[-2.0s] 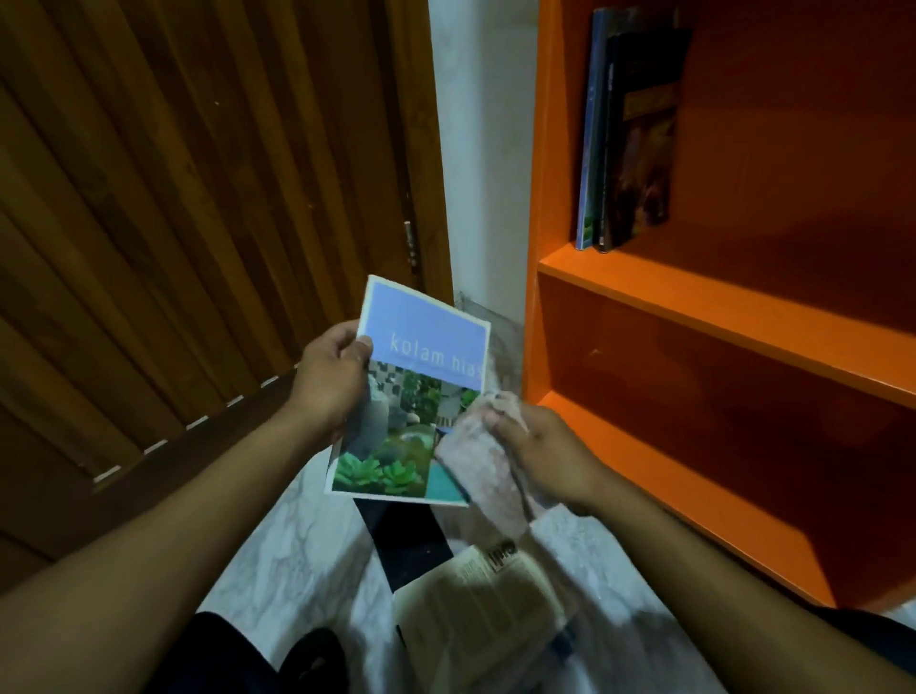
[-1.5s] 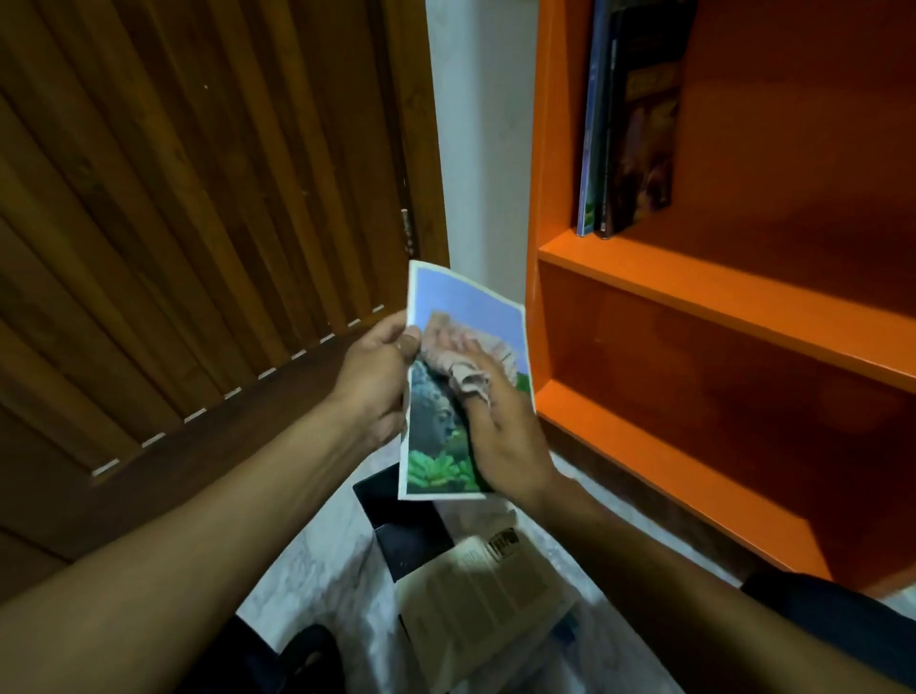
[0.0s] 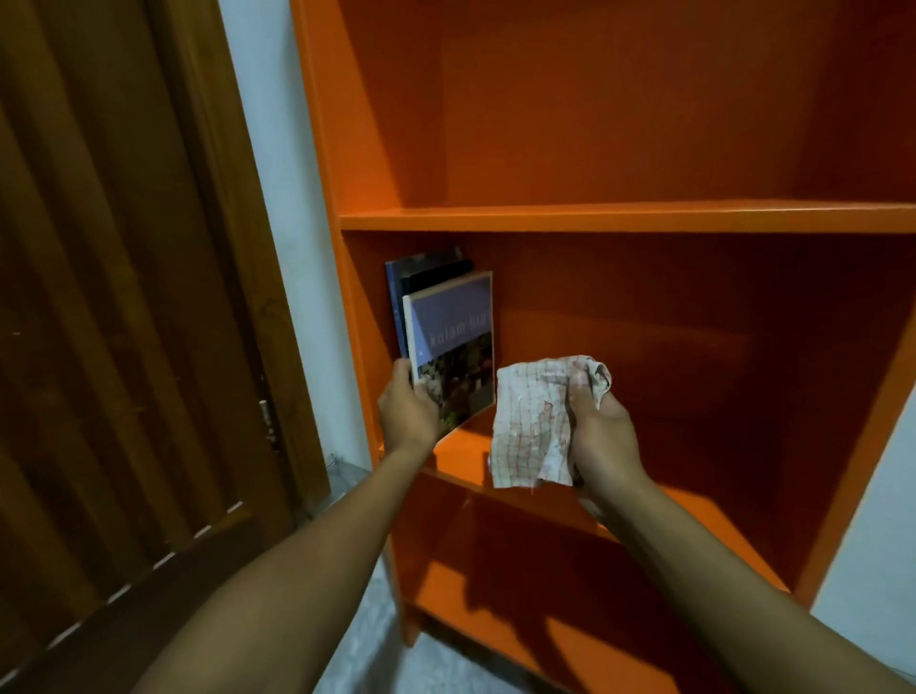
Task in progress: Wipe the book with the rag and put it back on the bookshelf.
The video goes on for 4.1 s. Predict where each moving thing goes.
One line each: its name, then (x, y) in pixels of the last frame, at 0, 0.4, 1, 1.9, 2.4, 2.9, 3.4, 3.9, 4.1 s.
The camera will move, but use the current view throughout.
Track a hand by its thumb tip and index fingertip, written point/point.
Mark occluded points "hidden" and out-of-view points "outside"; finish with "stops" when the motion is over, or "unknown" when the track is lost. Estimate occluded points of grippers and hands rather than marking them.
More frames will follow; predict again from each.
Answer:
white checked rag: (541, 419) (539, 419) (491, 454) (386, 643) (393, 645) (453, 598) (427, 644) (406, 651) (436, 597)
left hand: (418, 383)/(421, 374) (415, 377)/(420, 375) (394, 409)/(382, 397) outside outside (269, 666)/(259, 680) (277, 643)/(284, 630) (252, 634)/(259, 607) (251, 648)/(261, 618)
right hand: (576, 371)/(546, 375) (573, 375)/(544, 378) (521, 409)/(493, 413) (409, 585)/(384, 593) (415, 588)/(390, 598) (464, 571)/(469, 555) (388, 618)/(375, 613) (377, 602)/(347, 602) (427, 575)/(397, 584)

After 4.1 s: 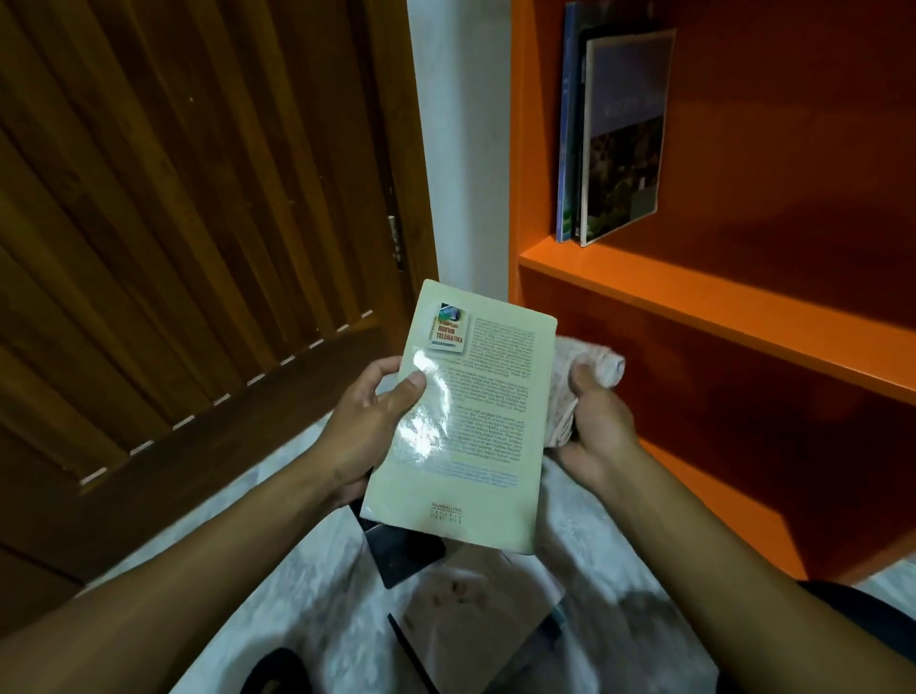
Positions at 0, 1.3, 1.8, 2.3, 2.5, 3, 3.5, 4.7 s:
white checked rag: (577, 381) (515, 326) (410, 465) (486, 466) (494, 474) (469, 406) (500, 404) (456, 455)
pale green "Kompilasi Hukum Telematika" book: (467, 415) (451, 447) (407, 393) (360, 355) (414, 384) (423, 365) (414, 424) (376, 443)
left hand: (422, 376)/(425, 361) (417, 395)/(426, 393) (358, 365)/(364, 369) (296, 331)/(305, 322) (349, 353)/(366, 350) (453, 345)/(376, 292) (362, 347)/(357, 343) (312, 347)/(322, 351)
right hand: (572, 360)/(538, 365) (508, 326)/(497, 314) (410, 490)/(372, 480) (505, 410)/(484, 420) (482, 392)/(442, 403) (437, 425)/(449, 383) (506, 369)/(483, 386) (478, 401)/(458, 411)

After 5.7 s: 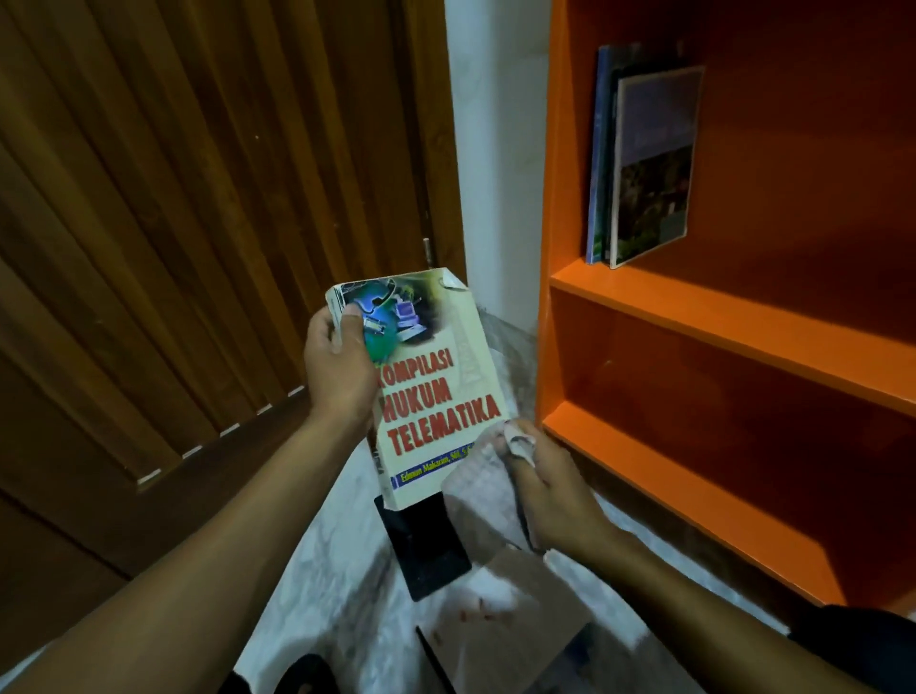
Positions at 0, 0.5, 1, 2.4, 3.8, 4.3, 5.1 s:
white checked rag: (484, 489) (715, 244) (808, 240) (768, 262) (538, 461) (535, 466) (607, 429)
pale green "Kompilasi Hukum Telematika" book: (424, 386) (606, 214) (670, 190) (679, 171) (671, 175) stops
white "Allah" book with veiled face: (501, 622) hidden hidden hidden (517, 646) (518, 650) (507, 441)
left hand: (352, 305)/(359, 305) (550, 115)/(560, 115) (642, 121)/(623, 109) (640, 230)/(621, 210) (485, 668)/(441, 605) (491, 666)/(425, 620) (466, 465)/(465, 462)
right hand: (499, 437)/(482, 445) (779, 166)/(740, 187) (889, 167)/(850, 186) (830, 198)/(795, 211) (531, 420)/(534, 439) (530, 428)/(531, 443) (616, 391)/(615, 389)

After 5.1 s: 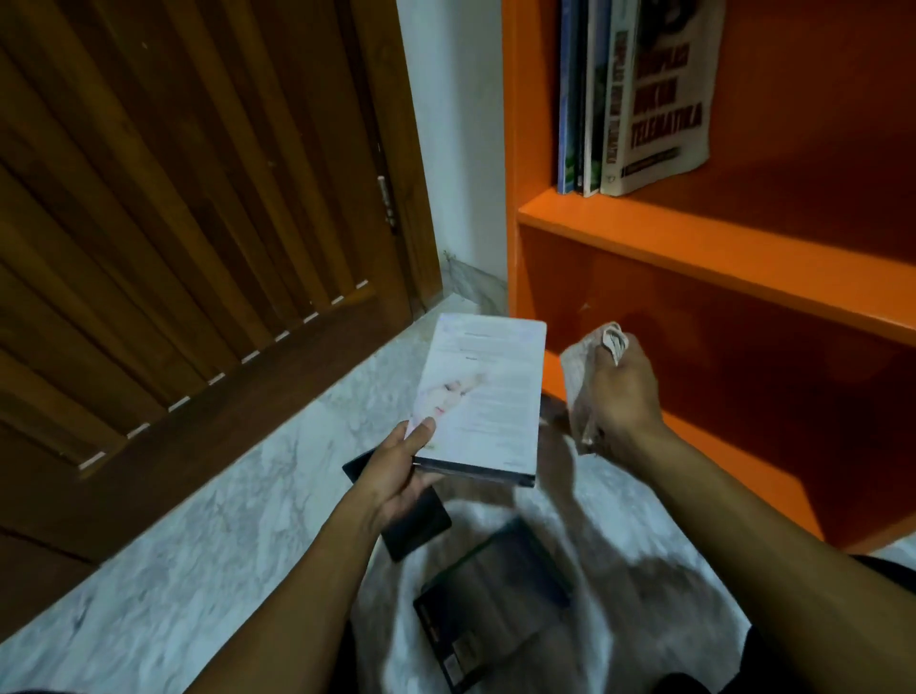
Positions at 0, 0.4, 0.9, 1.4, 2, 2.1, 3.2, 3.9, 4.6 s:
white checked rag: (587, 379) (591, 344) (532, 388) (518, 322) (467, 419) (512, 361) (392, 461) (498, 463) (452, 380)
white "Allah" book with veiled face: (481, 396) (495, 323) (411, 354) (452, 407) (357, 378) (388, 402) (309, 327) (413, 372) (399, 353)
left hand: (436, 426)/(437, 422) (464, 385)/(457, 337) (338, 290)/(361, 298) (403, 338)/(422, 353) (294, 321)/(317, 340) (333, 340)/(353, 357) (224, 295)/(255, 304) (369, 340)/(336, 305) (356, 312)/(324, 280)
right hand: (596, 337)/(595, 335) (562, 335)/(555, 321) (528, 344)/(500, 354) (481, 353)/(484, 293) (486, 355)/(464, 364) (544, 309)/(516, 310) (409, 470)/(364, 467) (464, 390)/(455, 387) (442, 380)/(414, 355)

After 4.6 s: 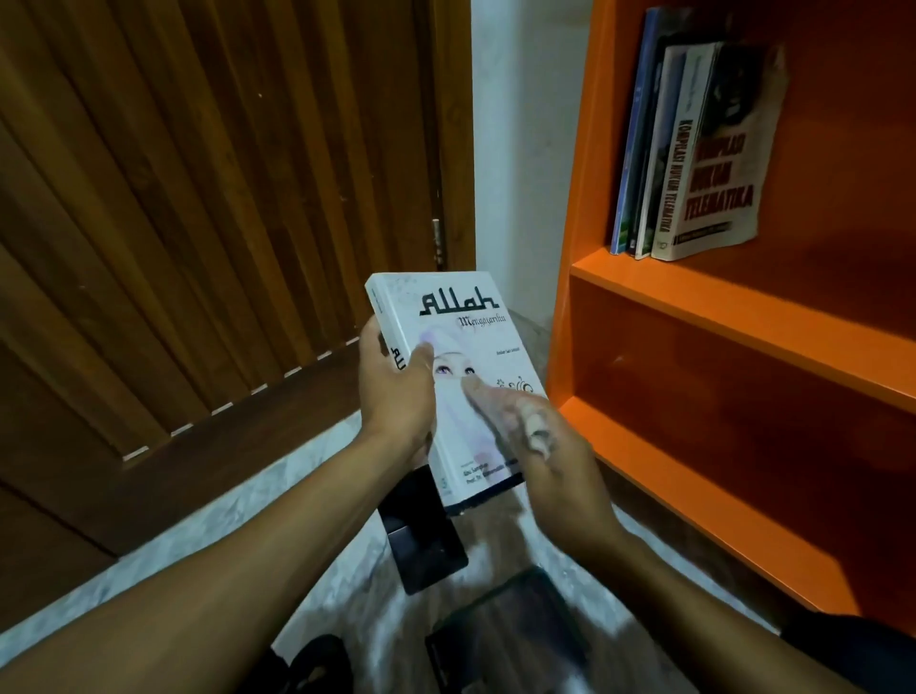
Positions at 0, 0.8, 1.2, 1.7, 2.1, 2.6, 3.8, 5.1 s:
white checked rag: (512, 415) (530, 391) (463, 482) (538, 339) (483, 423) (451, 499) (826, 228) (624, 384)
white "Allah" book with veiled face: (458, 384) (478, 420) (393, 381) (479, 496) (471, 442) (394, 373) (737, 149) (753, 149)
left hand: (424, 341)/(398, 309) (427, 356)/(409, 305) (333, 330)/(305, 290) (461, 399)/(473, 350) (418, 371)/(416, 335) (322, 319)/(309, 297) (668, 202)/(658, 202) (516, 390)/(511, 381)
right hand: (503, 414)/(480, 388) (513, 429)/(495, 379) (484, 488)/(456, 480) (512, 346)/(504, 310) (461, 461)/(442, 401) (465, 505)/(433, 508) (854, 134)/(878, 120) (617, 324)/(627, 320)

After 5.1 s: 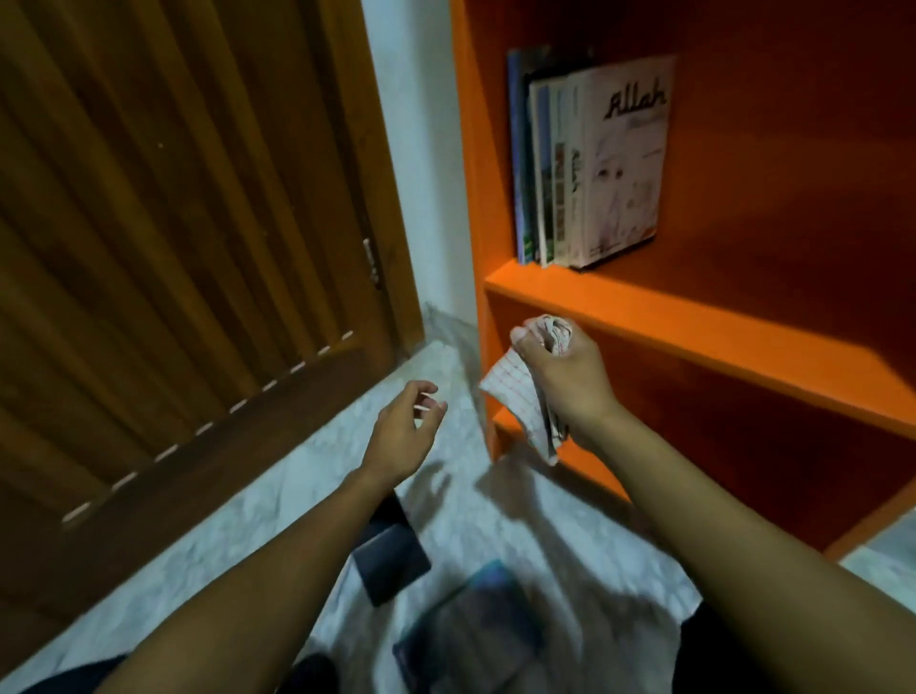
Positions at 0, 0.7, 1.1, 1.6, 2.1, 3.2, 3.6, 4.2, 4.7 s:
white checked rag: (525, 386) (488, 440) (490, 433) (528, 421) (501, 456) (406, 477) (479, 402) (393, 469) (459, 492)
blue paperback book: (469, 634) (479, 640) (480, 631) (433, 435) (422, 429) (347, 407) (381, 459) (354, 417) (356, 429)
left hand: (442, 400)/(438, 391) (445, 648)/(432, 606) (450, 613)/(458, 595) (403, 434)/(412, 435) (400, 404)/(398, 364) (312, 380)/(332, 378) (373, 405)/(392, 416) (330, 386)/(345, 379) (325, 389)/(350, 394)
right hand: (513, 333)/(522, 328) (470, 395)/(474, 402) (481, 410)/(477, 414) (537, 393)/(534, 390) (474, 421)/(461, 418) (415, 504)/(383, 480) (497, 361)/(473, 366) (377, 508)/(350, 466) (476, 433)/(439, 445)

